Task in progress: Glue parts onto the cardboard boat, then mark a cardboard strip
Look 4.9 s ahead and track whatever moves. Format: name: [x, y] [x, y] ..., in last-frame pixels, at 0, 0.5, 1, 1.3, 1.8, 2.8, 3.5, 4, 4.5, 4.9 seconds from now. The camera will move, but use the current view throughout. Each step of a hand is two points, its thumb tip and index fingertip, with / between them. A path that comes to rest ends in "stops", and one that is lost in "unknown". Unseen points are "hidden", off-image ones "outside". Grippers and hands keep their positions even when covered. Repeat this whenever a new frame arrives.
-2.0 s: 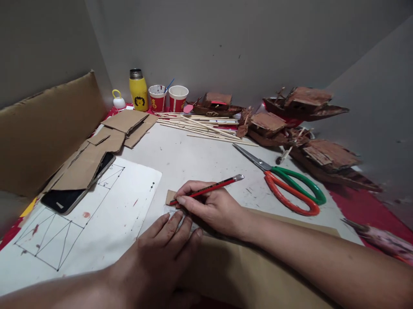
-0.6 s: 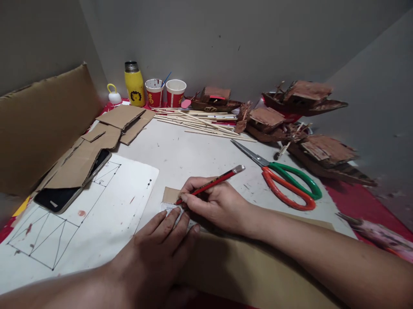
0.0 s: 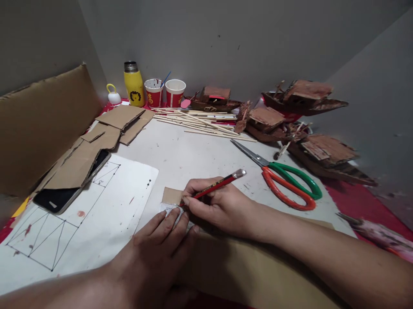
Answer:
red pencil: [213, 187] [217, 190] [218, 195] [297, 204] [254, 231] [272, 294] hidden [331, 282] [363, 254] outside
clear plastic ruler: [192, 224] [190, 224] [191, 223] [204, 229] [222, 264] [205, 265] [352, 175] [236, 229] [243, 203] [264, 203]
long cardboard strip: [245, 257] [245, 257] [245, 257] [245, 257] [245, 257] [273, 275] [169, 291] [187, 267] [210, 237] [217, 257]
left hand: [196, 292]/[199, 232] [196, 291]/[198, 231] [195, 291]/[199, 231] [190, 288]/[198, 239] [185, 292]/[196, 250] [175, 227]/[160, 226] [116, 148]/[124, 150] [121, 100]/[151, 134] [139, 113]/[162, 135] [207, 229]/[201, 186]
right hand: [185, 200]/[187, 211] [188, 202]/[193, 214] [192, 204]/[200, 217] [230, 195]/[215, 192] [239, 244]/[231, 197] [253, 279]/[238, 253] outside/[372, 201] [287, 269]/[247, 221] [282, 241]/[257, 215] [318, 222]/[299, 225]

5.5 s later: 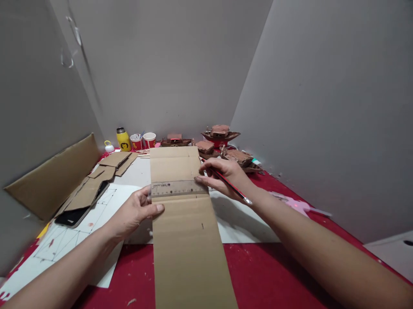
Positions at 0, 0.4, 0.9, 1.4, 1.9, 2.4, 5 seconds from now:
red pencil: [226, 182] [228, 182] [226, 184] [265, 177] [228, 199] [238, 200] [239, 201]
clear plastic ruler: [184, 186] [185, 189] [184, 190] [182, 178] [184, 177] [190, 179] [192, 187]
long cardboard strip: [185, 225] [184, 228] [182, 226] [177, 215] [179, 212] [180, 214] [183, 219]
left hand: [166, 207]/[171, 187] [166, 205]/[171, 190] [163, 195]/[170, 191] [157, 188]/[164, 182] [156, 187]/[163, 180] [157, 188]/[165, 182] [160, 195]/[169, 187]
right hand: [196, 178]/[201, 175] [201, 179]/[205, 174] [199, 183]/[202, 174] [241, 152]/[233, 155] [198, 192]/[198, 188] [199, 193]/[210, 201] [206, 182]/[195, 183]

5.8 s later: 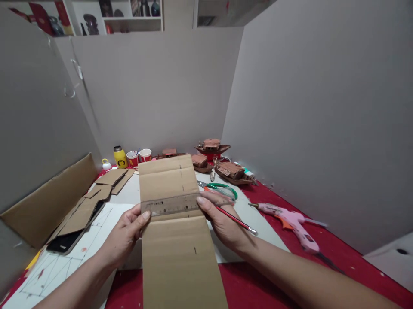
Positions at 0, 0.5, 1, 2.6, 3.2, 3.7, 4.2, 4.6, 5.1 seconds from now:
red pencil: [231, 216] [237, 217] [233, 214] [248, 229] [251, 275] [255, 260] [214, 235] [213, 227] [212, 228]
clear plastic ruler: [184, 203] [187, 202] [185, 202] [201, 195] [199, 223] [204, 230] [181, 227] [180, 228] [176, 225]
long cardboard strip: [176, 237] [176, 235] [176, 233] [193, 244] stops
left hand: [153, 213]/[162, 203] [153, 213]/[160, 205] [154, 216]/[159, 208] [188, 284]/outside unknown
right hand: [197, 196]/[188, 204] [200, 195]/[189, 200] [199, 195]/[187, 200] [224, 216]/[213, 200] [222, 266]/[212, 251] [230, 258]/[217, 239] [203, 229]/[192, 222] [207, 227]/[192, 222] [208, 229]/[191, 222]

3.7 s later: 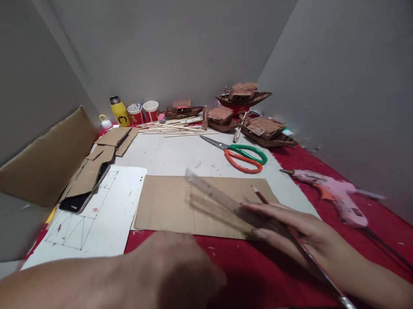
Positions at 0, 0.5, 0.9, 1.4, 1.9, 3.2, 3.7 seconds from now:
red pencil: [292, 236] [237, 205] [237, 197] [233, 196] [229, 190] [232, 192] [235, 194]
clear plastic ruler: [223, 198] [194, 194] [193, 194] [187, 190] stops
left hand: [222, 297]/[216, 287] [196, 234]/[194, 202] [194, 236]/[191, 202] [187, 232]/[181, 197] [184, 226]/[182, 198] [189, 231]/[183, 197] [173, 213]/[183, 197]
right hand: [254, 229]/[240, 208] [221, 196]/[208, 189] [227, 195]/[209, 189] [226, 196]/[207, 188] [223, 199]/[202, 181] [223, 194]/[206, 188] [223, 190]/[208, 191]

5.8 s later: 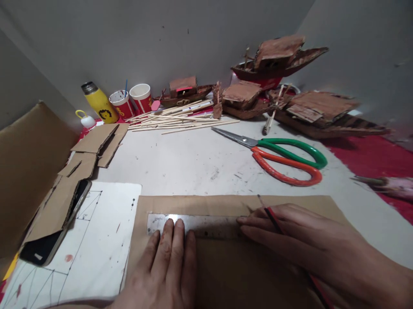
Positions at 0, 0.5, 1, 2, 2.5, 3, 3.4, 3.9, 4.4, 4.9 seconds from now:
red pencil: [290, 245] [292, 247] [293, 248] [291, 247] [303, 235] [324, 215] [185, 185] [178, 187] [175, 183] [176, 184]
clear plastic ruler: [199, 227] [198, 225] [198, 225] [199, 225] [198, 226] [200, 225] [190, 225] [191, 227] [193, 228] [194, 226]
left hand: [198, 282]/[192, 236] [178, 268]/[191, 235] [181, 271]/[191, 239] [181, 270]/[191, 235] [191, 275]/[193, 235] [214, 302]/[193, 236] [205, 282]/[193, 238] [213, 291]/[193, 238] [219, 303]/[192, 237] [208, 303]/[192, 235]

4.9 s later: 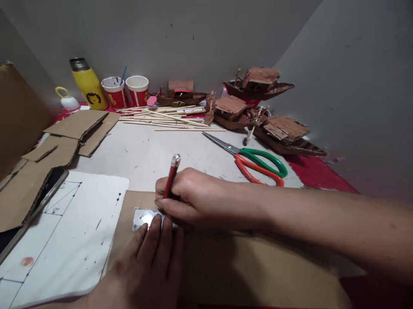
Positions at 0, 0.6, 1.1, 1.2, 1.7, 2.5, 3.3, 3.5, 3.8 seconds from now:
red pencil: [171, 179] [200, 183] [222, 184] [227, 187] [248, 189] [258, 228] [253, 257] [252, 259] [249, 253]
clear plastic ruler: [181, 223] [184, 222] [186, 221] [186, 221] [187, 221] [188, 224] [204, 236] [200, 241] [202, 240]
left hand: [189, 297]/[178, 231] [192, 294]/[180, 229] [194, 295]/[181, 230] [194, 296]/[181, 230] [195, 296]/[180, 231] [190, 295]/[179, 233] [83, 273]/[98, 232] [105, 268]/[106, 259] [132, 279]/[126, 243]
right hand: [160, 203]/[175, 214] [185, 203]/[202, 215] [201, 205]/[217, 221] [203, 205]/[216, 221] [212, 206]/[225, 225] [234, 224]/[219, 206] [247, 267]/[220, 233] [247, 268]/[221, 234] [244, 265]/[221, 231]

